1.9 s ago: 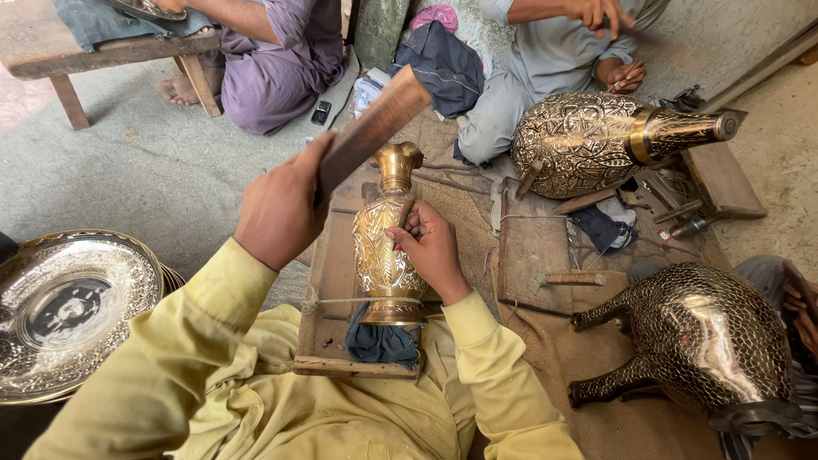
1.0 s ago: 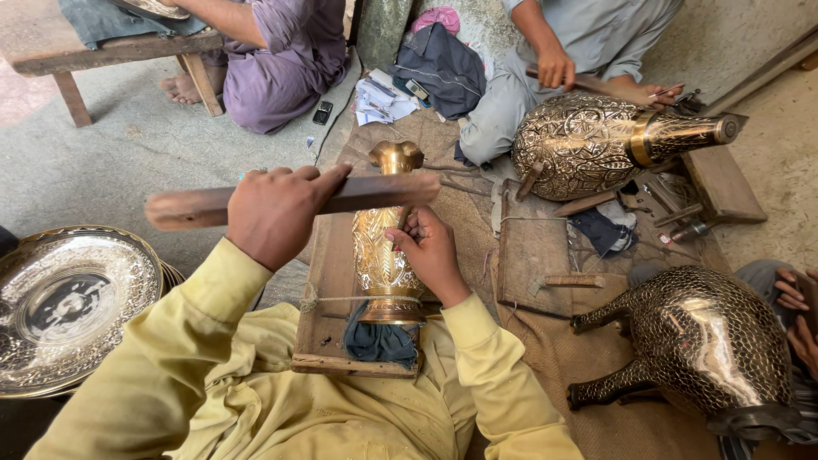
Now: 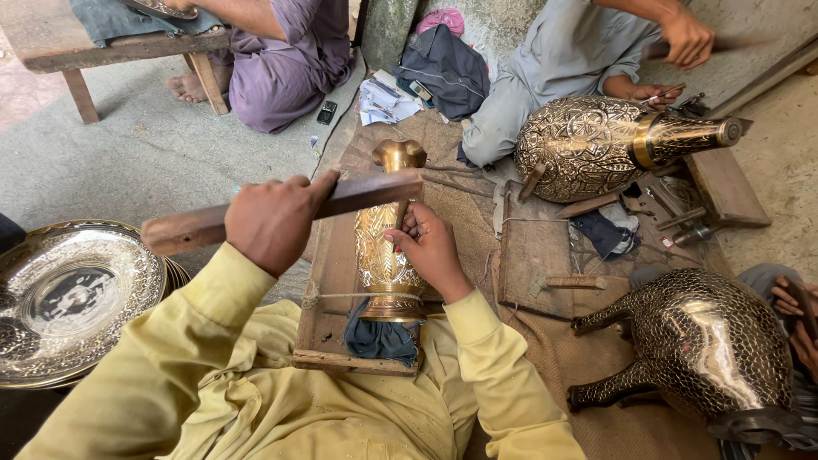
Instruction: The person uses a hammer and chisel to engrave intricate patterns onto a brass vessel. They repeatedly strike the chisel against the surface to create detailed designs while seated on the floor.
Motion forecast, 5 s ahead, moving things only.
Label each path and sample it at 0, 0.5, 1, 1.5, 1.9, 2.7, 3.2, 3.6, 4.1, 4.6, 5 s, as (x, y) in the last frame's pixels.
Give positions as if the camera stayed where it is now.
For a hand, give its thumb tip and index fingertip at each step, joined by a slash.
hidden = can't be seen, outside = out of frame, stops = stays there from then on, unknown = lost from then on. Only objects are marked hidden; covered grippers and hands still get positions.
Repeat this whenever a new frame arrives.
wooden hammering stick: (284, 211) (285, 213) (286, 210) (298, 202) (286, 212) (299, 210) (292, 218) (310, 186) (311, 196) (316, 215) (301, 230)
small metal chisel: (400, 222) (399, 223) (398, 223) (398, 224) (400, 225) (403, 227) (403, 229) (405, 232) (405, 232) stops
left hand: (302, 202)/(331, 170) (299, 207)/(330, 179) (296, 210)/(326, 170) (296, 210)/(312, 167) (295, 207)/(322, 173) (303, 215)/(325, 171) (306, 218)/(332, 180) (312, 206)/(307, 158) (318, 211)/(308, 160) (316, 224)/(334, 180) (314, 232)/(339, 195)
right hand: (385, 231)/(394, 222) (386, 232)/(395, 225) (385, 232)/(394, 224) (385, 233)/(393, 222) (386, 234)/(397, 228) (390, 237)/(397, 228) (392, 239)/(400, 232) (392, 240)/(402, 237) (397, 242)/(403, 233) (396, 244)/(404, 238) (396, 246)/(404, 241)

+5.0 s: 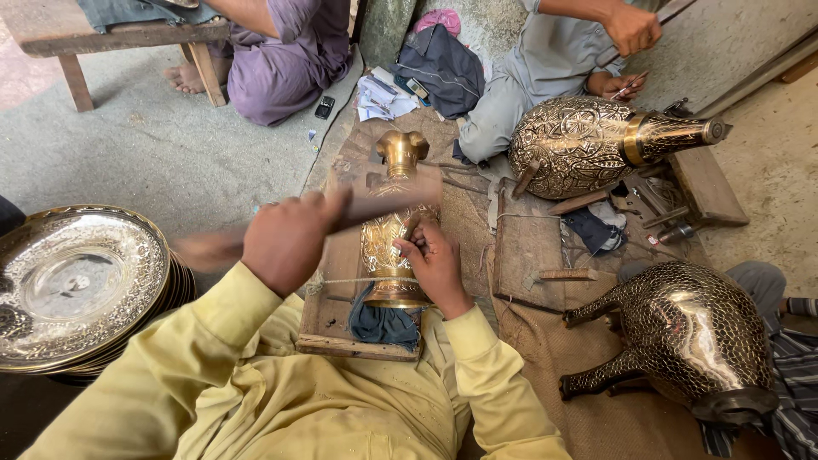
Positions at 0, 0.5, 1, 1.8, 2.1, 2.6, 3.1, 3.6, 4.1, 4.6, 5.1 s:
wooden hammering stick: (311, 220) (329, 208) (341, 210) (354, 220) (355, 232) (246, 348) (281, 377) (281, 377) (283, 357) (247, 337) (274, 262)
small metal chisel: (408, 233) (410, 234) (413, 238) (419, 248) (418, 260) (469, 250) (449, 218) (452, 214) (471, 216) (396, 185) (370, 201)
small engraved brass vase: (397, 227) (397, 227) (397, 227) (397, 227) (397, 227) (397, 227) (410, 218) (412, 217) (407, 213) stops
left hand: (318, 223)/(343, 188) (325, 216)/(338, 168) (333, 222)/(350, 178) (344, 240)/(355, 190) (338, 240)/(362, 199) (260, 340)/(251, 321) (388, 215)/(365, 190) (371, 224)/(359, 213) (281, 371)/(279, 341) (254, 352)/(238, 334) (277, 299)/(255, 266)
right hand: (396, 240)/(405, 235) (397, 242)/(409, 241) (400, 243)/(409, 239) (405, 250)/(413, 248) (411, 256)/(417, 252) (463, 248)/(469, 243) (443, 214)/(439, 205) (446, 213)/(443, 199) (466, 212)/(462, 207) (389, 200)/(380, 174) (380, 220)/(358, 200)

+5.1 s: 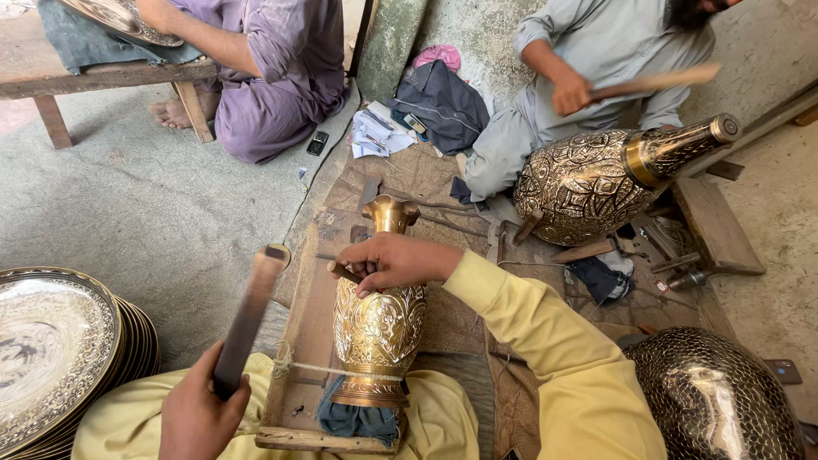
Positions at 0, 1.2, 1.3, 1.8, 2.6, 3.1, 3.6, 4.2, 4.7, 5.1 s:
wooden hammering stick: (236, 351) (246, 339) (253, 334) (254, 325) (237, 305) (250, 299) (263, 298) (261, 272) (268, 257) (267, 275)
small metal chisel: (349, 275) (348, 278) (349, 277) (353, 274) (358, 268) (362, 268) (367, 265) (373, 260) (376, 258) (381, 259)
left hand: (246, 377)/(224, 339) (259, 353)/(242, 325) (259, 349)/(239, 318) (259, 337)/(243, 308) (261, 325)/(241, 286) (257, 322)/(249, 287) (262, 306)/(257, 270) (263, 286)/(254, 252) (264, 281)/(262, 239) (265, 280)/(271, 239)
right hand: (359, 297)/(336, 274) (359, 301)/(346, 278) (359, 300)/(349, 280) (361, 297)/(346, 270) (363, 293)/(355, 267) (365, 293)/(352, 263) (367, 288)/(370, 267) (371, 283)/(375, 265) stops

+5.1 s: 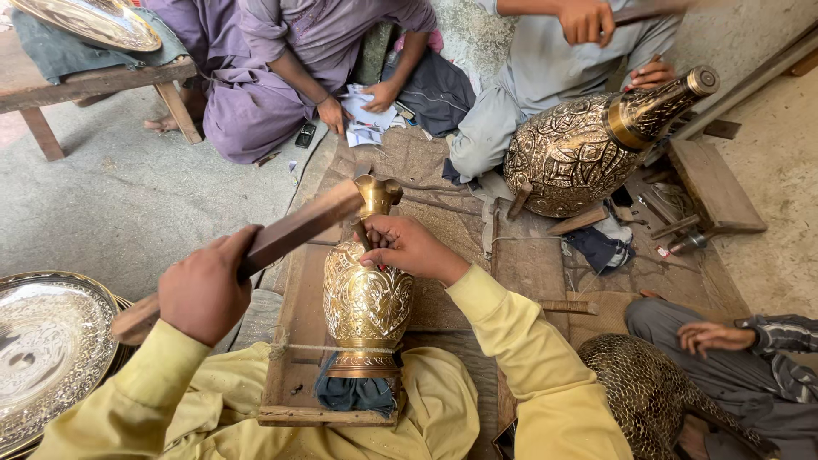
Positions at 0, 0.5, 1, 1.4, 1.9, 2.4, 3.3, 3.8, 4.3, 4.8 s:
wooden hammering stick: (240, 261) (242, 253) (256, 239) (268, 232) (270, 228) (275, 229) (310, 182) (317, 181) (311, 193) (313, 201)
small metal chisel: (366, 240) (368, 240) (375, 239) (379, 239) (382, 240) (386, 240) (394, 240) (398, 241) stops
left hand: (251, 270)/(252, 229) (251, 263)/(260, 220) (262, 250)/(275, 209) (273, 239)/(283, 206) (276, 230)/(292, 197) (281, 225)/(298, 197) (304, 205)/(317, 169) (308, 197)/(326, 169) (316, 200)/(339, 176) (321, 197)/(346, 185)
right hand: (363, 262)/(359, 245) (364, 264)/(363, 245) (369, 260)/(367, 242) (373, 258)/(372, 241) (375, 256)/(374, 239) (377, 256)/(378, 240) (382, 255)/(388, 242) (384, 256)/(392, 242) stops

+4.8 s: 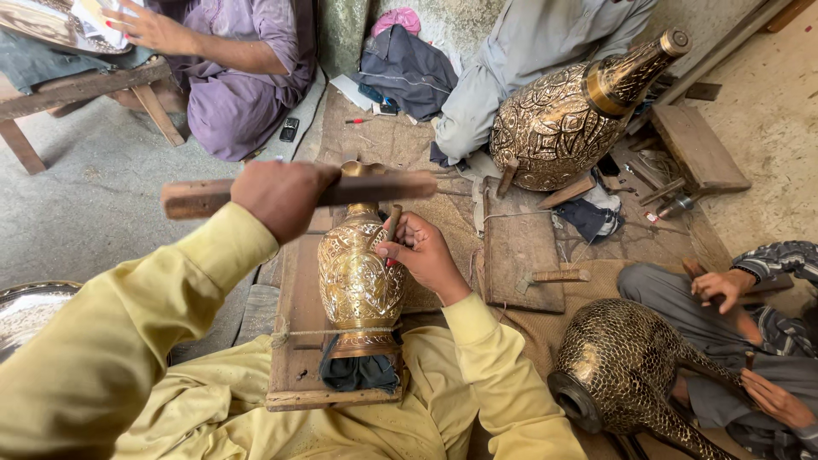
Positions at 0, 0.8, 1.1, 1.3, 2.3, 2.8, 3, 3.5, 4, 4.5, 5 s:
wooden hammering stick: (299, 193) (310, 192) (305, 191) (302, 195) (249, 310) (298, 262) (316, 213) (329, 181) (336, 172) (343, 165) (337, 157)
small metal chisel: (391, 230) (397, 235) (397, 236) (398, 237) (438, 275) (402, 235) (403, 235) (403, 233) (399, 230) (394, 228) (389, 228)
left hand: (307, 189)/(331, 175) (317, 189)/(342, 170) (321, 189)/(340, 173) (317, 192)/(334, 181) (279, 311)/(261, 297) (306, 283)/(303, 246) (303, 226)/(325, 180) (345, 184)/(367, 155) (337, 183)/(363, 152) (339, 177)/(358, 152) (320, 177)/(338, 151)
right hand: (380, 247)/(385, 232) (385, 248)/(391, 231) (384, 249)/(390, 233) (383, 248)/(392, 233) (423, 279)/(436, 265) (383, 236)/(400, 234) (382, 234)/(398, 234) (382, 232)/(396, 237) (379, 230)/(391, 237) (376, 230)/(389, 233) (371, 230)/(383, 232)

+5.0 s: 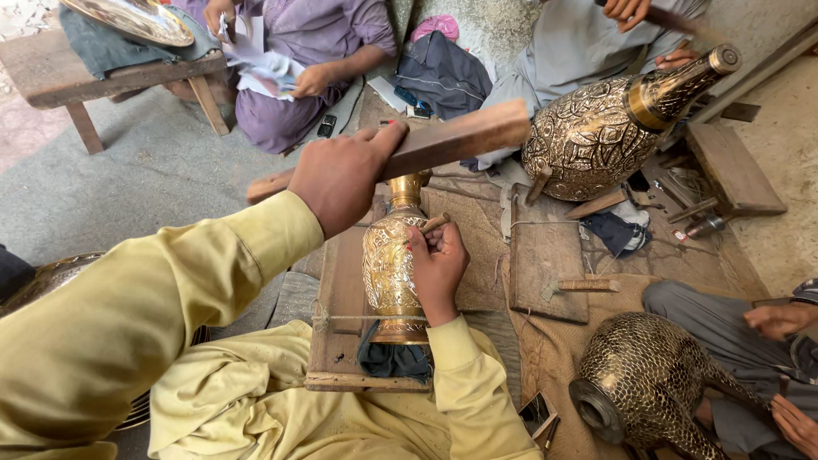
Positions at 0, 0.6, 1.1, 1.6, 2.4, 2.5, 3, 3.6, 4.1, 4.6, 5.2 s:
wooden hammering stick: (389, 156) (334, 176) (338, 175) (335, 175) (319, 186) (313, 178) (310, 194) (345, 203) (364, 160) (362, 158) (334, 178)
small metal chisel: (428, 227) (422, 230) (422, 226) (420, 225) (413, 225) (412, 225) (443, 218) (409, 224) (408, 223) (406, 221) (401, 221)
left hand: (371, 174)/(390, 150) (368, 175)/(380, 153) (360, 173)/(377, 146) (351, 177)/(371, 146) (341, 183)/(347, 168) (334, 181)/(348, 166) (335, 230)/(316, 194) (325, 222)/(338, 176) (336, 186)/(364, 141) (337, 183)/(354, 147) (323, 195)/(337, 174)
right hand: (410, 229)/(422, 232) (406, 230)/(417, 229) (404, 229)/(416, 231) (401, 229)/(412, 234) (396, 230)/(410, 235) (396, 229)/(407, 233) (428, 219)/(436, 210) (393, 230)/(406, 217) (393, 231)/(404, 222) (391, 229)/(402, 226) (386, 230)/(399, 225)

